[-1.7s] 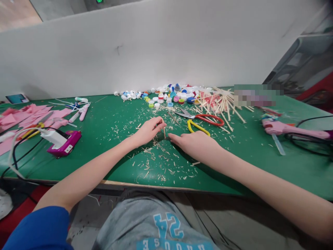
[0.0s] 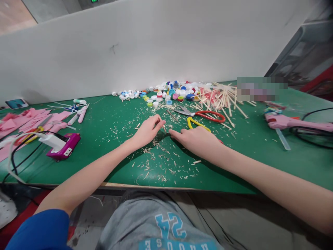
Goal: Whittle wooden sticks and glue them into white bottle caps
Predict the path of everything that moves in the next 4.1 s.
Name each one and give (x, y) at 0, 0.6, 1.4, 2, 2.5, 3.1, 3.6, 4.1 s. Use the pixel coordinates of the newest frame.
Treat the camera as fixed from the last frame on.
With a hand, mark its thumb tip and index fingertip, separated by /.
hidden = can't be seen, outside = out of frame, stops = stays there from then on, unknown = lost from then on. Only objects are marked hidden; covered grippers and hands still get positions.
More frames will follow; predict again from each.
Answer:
right hand: (186, 138)/(173, 133) (179, 138)/(170, 133) (182, 135)/(169, 129) (186, 131)/(170, 126) (185, 132)/(170, 128) (183, 136)/(173, 134) (182, 136)/(172, 132) (186, 133)/(169, 128)

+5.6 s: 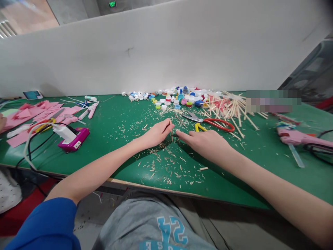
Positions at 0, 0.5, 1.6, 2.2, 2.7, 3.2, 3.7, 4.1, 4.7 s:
right hand: (194, 139)/(179, 134) (200, 141)/(179, 134) (196, 143)/(181, 137) (199, 141)/(181, 134) (201, 143)/(180, 135) (194, 144)/(180, 138) (184, 144)/(183, 143) (181, 141)/(183, 140) (191, 142)/(179, 136)

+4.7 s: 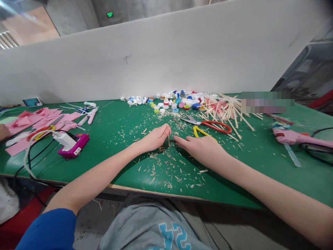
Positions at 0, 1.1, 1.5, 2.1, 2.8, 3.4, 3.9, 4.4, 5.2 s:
right hand: (190, 145)/(177, 140) (179, 145)/(184, 145) (180, 144)/(185, 145) (176, 147)/(182, 146) (179, 143)/(182, 143) (177, 145)/(183, 146) (178, 144)/(183, 144) (178, 145)/(183, 145) (177, 145)/(182, 146)

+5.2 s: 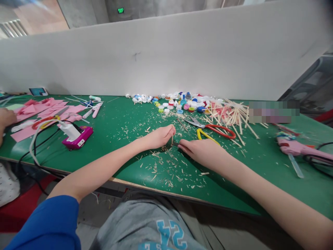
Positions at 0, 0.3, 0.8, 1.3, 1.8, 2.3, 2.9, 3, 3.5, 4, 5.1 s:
right hand: (181, 146)/(185, 148) (182, 145)/(185, 145) (180, 147)/(184, 147) (181, 147)/(183, 145) (180, 145)/(182, 144) (180, 148)/(183, 146) (181, 145)/(181, 141) (181, 147)/(181, 143) (185, 145)/(180, 140) (180, 148)/(182, 147) (183, 144)/(183, 141)

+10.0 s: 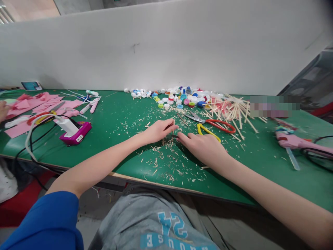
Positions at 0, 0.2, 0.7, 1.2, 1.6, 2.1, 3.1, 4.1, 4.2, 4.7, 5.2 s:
short wooden stick: (173, 131) (173, 131) (174, 132) (174, 130) (174, 129) (173, 129) (173, 118) (187, 128) stops
red utility knife: (175, 136) (175, 136) (176, 140) (175, 139) (177, 140) (178, 138) (195, 118) (190, 126) (190, 127) (189, 132) (188, 133)
left hand: (178, 126)/(170, 131) (178, 127)/(170, 130) (178, 127)/(171, 131) (178, 126)/(170, 130) (176, 121)/(170, 127) (175, 119)/(172, 128) (175, 118)/(175, 120) (192, 128)/(185, 133) (192, 127)/(185, 133) (187, 127)/(179, 136) (187, 128)/(180, 137)
right hand: (185, 140)/(182, 137) (185, 141)/(182, 137) (181, 143)/(182, 141) (180, 143)/(183, 141) (183, 141)/(188, 143) (184, 139)/(185, 139) (197, 125)/(200, 130) (191, 130)/(196, 133) (192, 130)/(197, 134) (190, 133)/(196, 136) (188, 135)/(196, 139)

